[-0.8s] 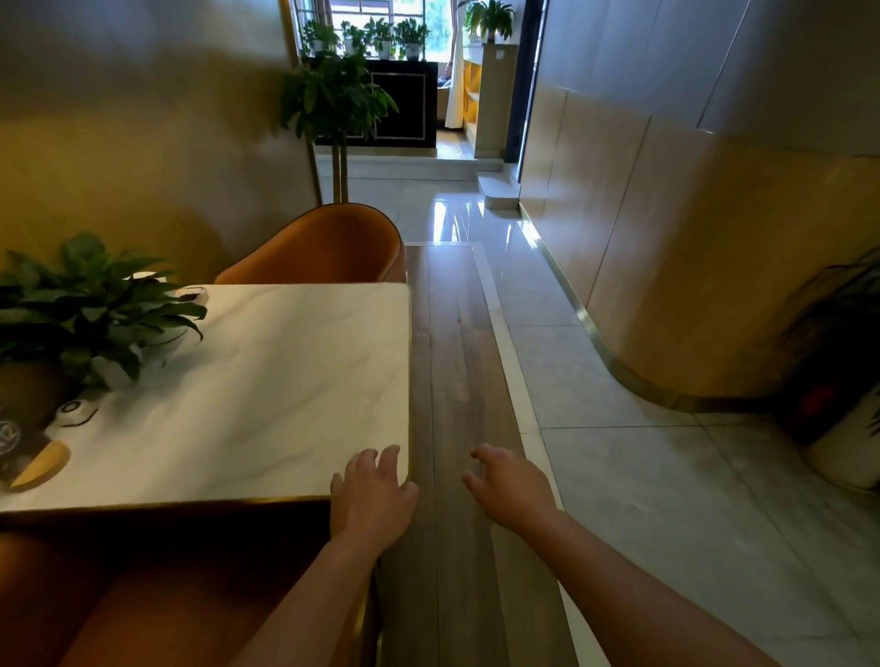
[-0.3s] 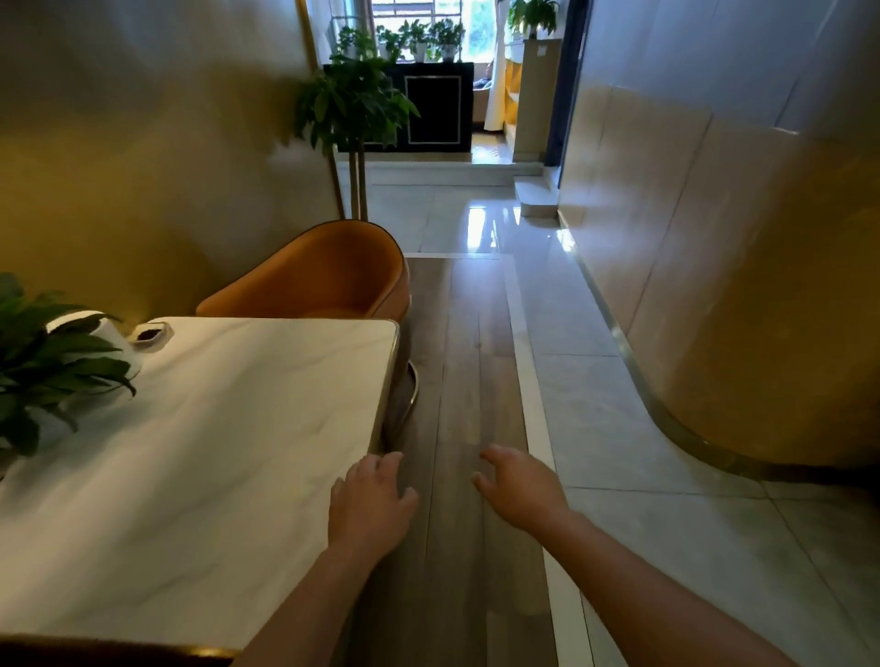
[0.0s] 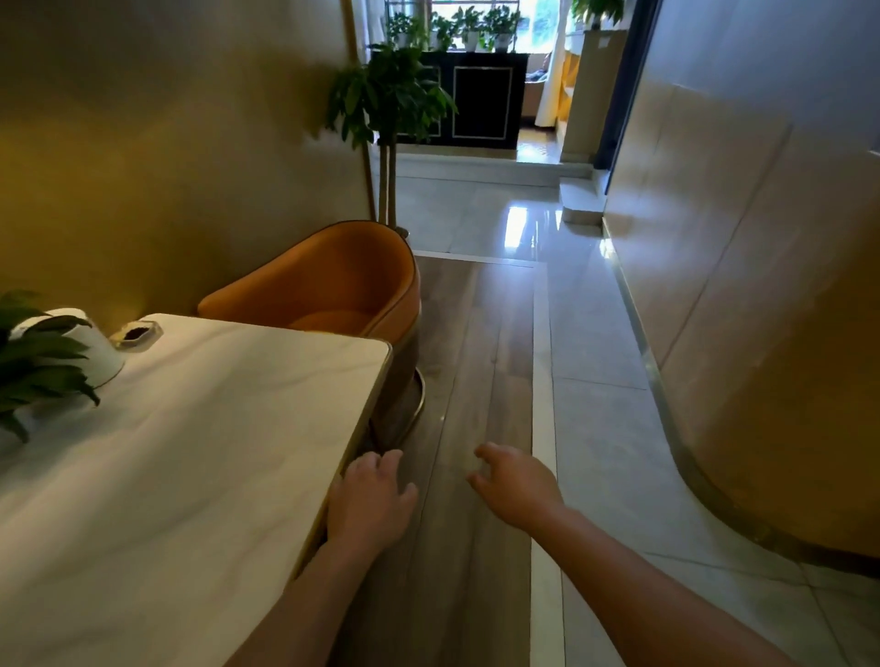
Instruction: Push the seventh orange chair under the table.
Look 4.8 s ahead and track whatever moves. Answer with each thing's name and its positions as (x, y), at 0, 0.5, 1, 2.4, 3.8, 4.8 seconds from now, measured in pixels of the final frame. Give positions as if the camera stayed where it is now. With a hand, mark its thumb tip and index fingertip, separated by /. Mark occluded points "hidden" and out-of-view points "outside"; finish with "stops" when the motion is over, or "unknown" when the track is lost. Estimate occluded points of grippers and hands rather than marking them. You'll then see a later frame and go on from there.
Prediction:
left hand: (413, 476)/(396, 442) (439, 332)/(423, 318) (433, 276)/(414, 266) (382, 227)/(372, 236) (374, 230)/(382, 240) (358, 234)/(367, 245)
right hand: (467, 466)/(474, 445) (468, 325)/(472, 318) (458, 263)/(457, 262) (371, 222)/(368, 228) (359, 224)/(358, 229) (339, 226)/(338, 230)

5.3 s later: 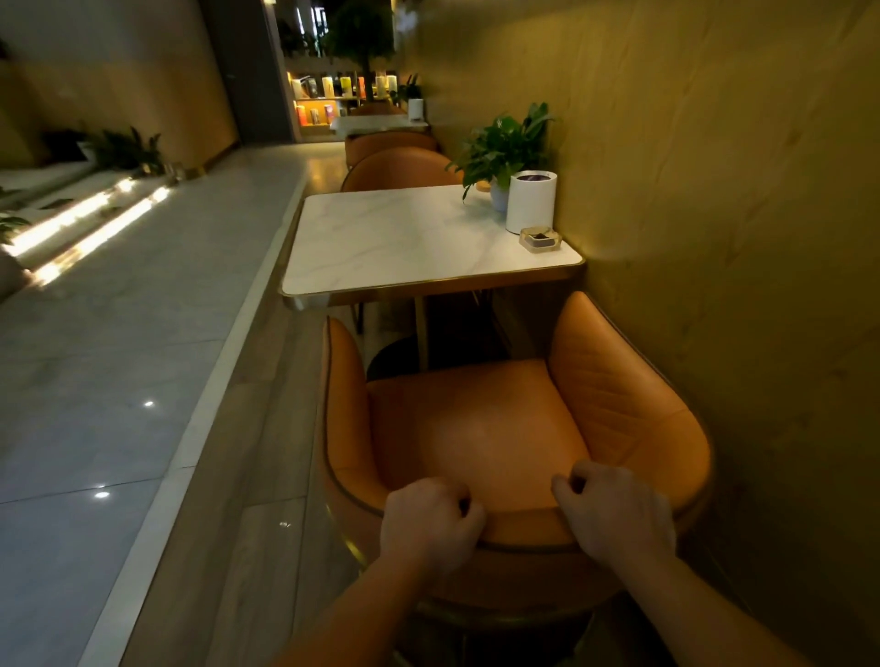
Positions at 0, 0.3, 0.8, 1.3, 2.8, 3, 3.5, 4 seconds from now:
orange leather armchair: (498, 454) (497, 446) (495, 430) (494, 427) (488, 418) (487, 411) (484, 403) (491, 403)
left hand: (482, 494)/(451, 522) (481, 497)/(451, 513) (482, 465)/(454, 488) (487, 463)/(461, 494) (480, 449)/(464, 473) (480, 447)/(465, 471) (479, 449)/(462, 478) (455, 450)/(443, 447)
right hand: (552, 465)/(567, 487) (549, 460)/(565, 480) (547, 436)/(560, 452) (547, 432)/(560, 453) (537, 423)/(550, 430) (536, 424)/(549, 429) (540, 423)/(552, 436) (526, 438)/(538, 429)

